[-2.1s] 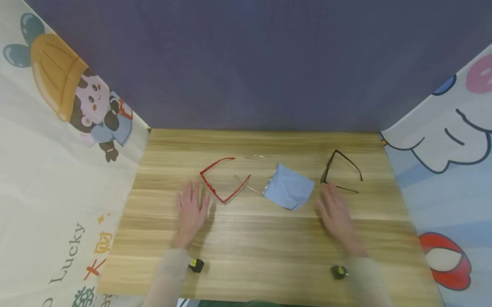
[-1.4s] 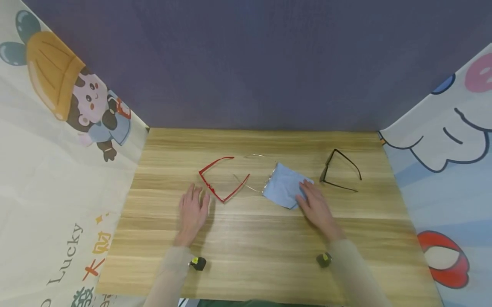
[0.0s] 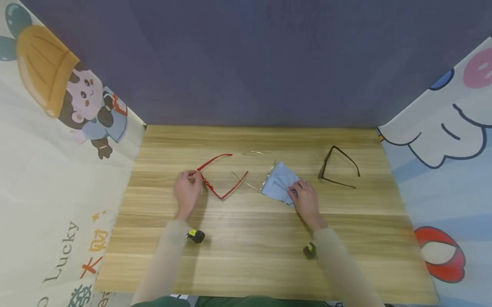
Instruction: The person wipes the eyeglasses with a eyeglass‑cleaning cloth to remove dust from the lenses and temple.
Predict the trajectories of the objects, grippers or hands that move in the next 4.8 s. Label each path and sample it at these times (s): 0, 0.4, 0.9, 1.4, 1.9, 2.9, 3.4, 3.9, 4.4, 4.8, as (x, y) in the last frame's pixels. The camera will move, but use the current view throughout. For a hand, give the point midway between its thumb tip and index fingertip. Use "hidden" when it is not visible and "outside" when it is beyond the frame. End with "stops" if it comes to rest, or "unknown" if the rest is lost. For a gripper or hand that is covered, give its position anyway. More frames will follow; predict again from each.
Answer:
red sunglasses: (210, 186) (210, 186) (210, 186) (210, 186) (210, 187) (208, 183) (199, 185) (191, 186) (196, 183) (219, 185)
light blue cleaning cloth: (281, 183) (281, 183) (284, 184) (292, 189) (294, 190) (295, 196) (294, 196) (296, 197) (296, 198) (297, 191)
left hand: (198, 173) (204, 166) (206, 164) (207, 162) (207, 162) (205, 161) (195, 159) (189, 159) (193, 155) (218, 153)
right hand: (292, 192) (292, 191) (295, 189) (301, 186) (302, 189) (303, 193) (304, 192) (307, 194) (307, 193) (306, 182)

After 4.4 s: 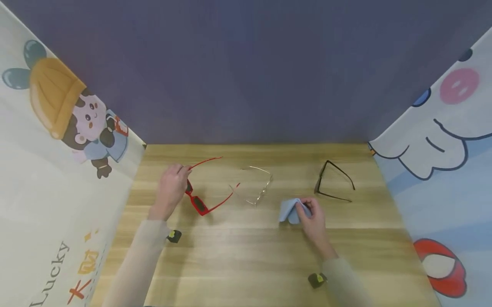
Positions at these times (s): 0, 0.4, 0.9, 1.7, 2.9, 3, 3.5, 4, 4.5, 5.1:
red sunglasses: (192, 197) (214, 198) (239, 193) (248, 193) stops
light blue cleaning cloth: (291, 211) (292, 204) (273, 188) (259, 186) (260, 191) (260, 191) (258, 186) (259, 193) stops
left hand: (190, 170) (213, 167) (242, 158) (249, 158) stops
right hand: (302, 205) (301, 194) (272, 175) (248, 177) (250, 184) (250, 185) (250, 176) (249, 187) stops

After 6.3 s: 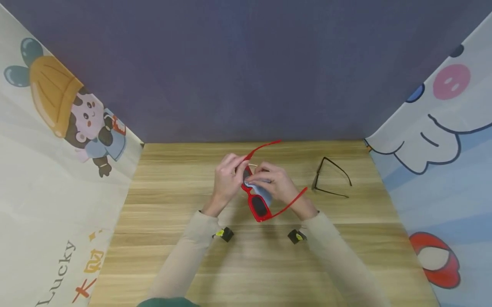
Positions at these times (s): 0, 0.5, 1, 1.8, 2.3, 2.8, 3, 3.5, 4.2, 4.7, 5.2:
red sunglasses: (251, 193) (245, 189) (246, 189) (242, 188) (245, 191) (244, 191) (247, 195) (243, 190) stops
light blue cleaning cloth: (261, 190) (269, 188) (267, 201) (267, 212) (264, 202) (266, 211) (262, 206) (266, 214) (264, 209) (264, 209) (266, 216)
left hand: (250, 159) (241, 154) (243, 154) (240, 153) (244, 156) (244, 157) (246, 160) (241, 156) stops
right hand: (252, 183) (265, 180) (256, 198) (256, 210) (254, 202) (255, 209) (252, 205) (257, 212) (254, 208) (253, 207) (255, 211)

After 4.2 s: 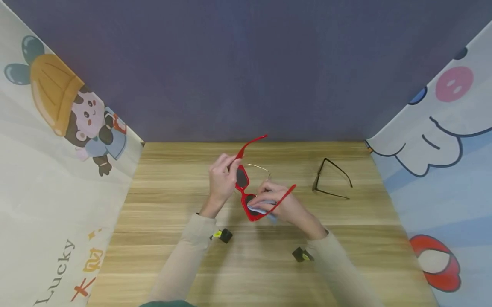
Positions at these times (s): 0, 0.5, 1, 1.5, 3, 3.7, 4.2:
red sunglasses: (244, 192) (244, 194) (242, 192) (245, 194) (240, 192) (236, 185) (244, 182)
light blue cleaning cloth: (264, 210) (265, 210) (267, 217) (265, 213) (271, 200) stops
left hand: (243, 157) (244, 160) (242, 158) (243, 161) (235, 161) (225, 158) (228, 161)
right hand: (254, 209) (254, 208) (255, 212) (255, 207) (268, 192) stops

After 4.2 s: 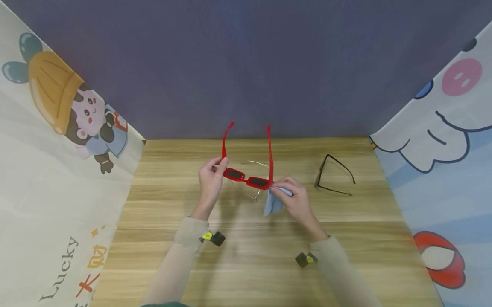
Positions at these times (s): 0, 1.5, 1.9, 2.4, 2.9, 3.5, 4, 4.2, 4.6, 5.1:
red sunglasses: (246, 180) (252, 180) (238, 174) (234, 168) (242, 168) (247, 166) stops
light blue cleaning cloth: (275, 200) (274, 206) (273, 207) (271, 198) (259, 187) (259, 192) (261, 186) (260, 189) stops
left hand: (229, 159) (233, 166) (236, 168) (237, 180) (248, 188) (254, 186) stops
right hand: (274, 191) (272, 196) (271, 196) (271, 188) (256, 180) (253, 187) (254, 178) (255, 183) stops

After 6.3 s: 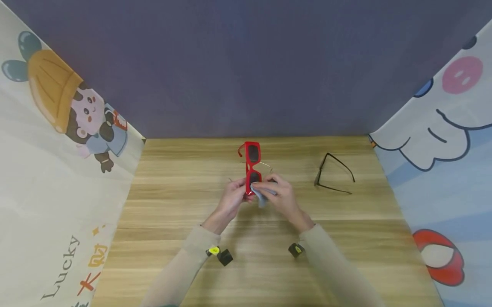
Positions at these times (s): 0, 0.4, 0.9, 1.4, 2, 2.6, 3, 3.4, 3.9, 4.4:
red sunglasses: (251, 167) (252, 169) (250, 168) (251, 171) (255, 177) (258, 180) (255, 177) (256, 181) (255, 180) (259, 183)
light blue cleaning cloth: (261, 195) (264, 186) (261, 197) (263, 186) (272, 172) (272, 172) (268, 179) (268, 174) (267, 180) (270, 175)
left hand: (256, 182) (257, 184) (255, 183) (256, 186) (258, 192) (261, 193) (258, 191) (260, 194) (259, 193) (262, 195)
right hand: (258, 188) (259, 178) (257, 189) (259, 180) (269, 163) (268, 162) (263, 173) (264, 165) (264, 174) (267, 164)

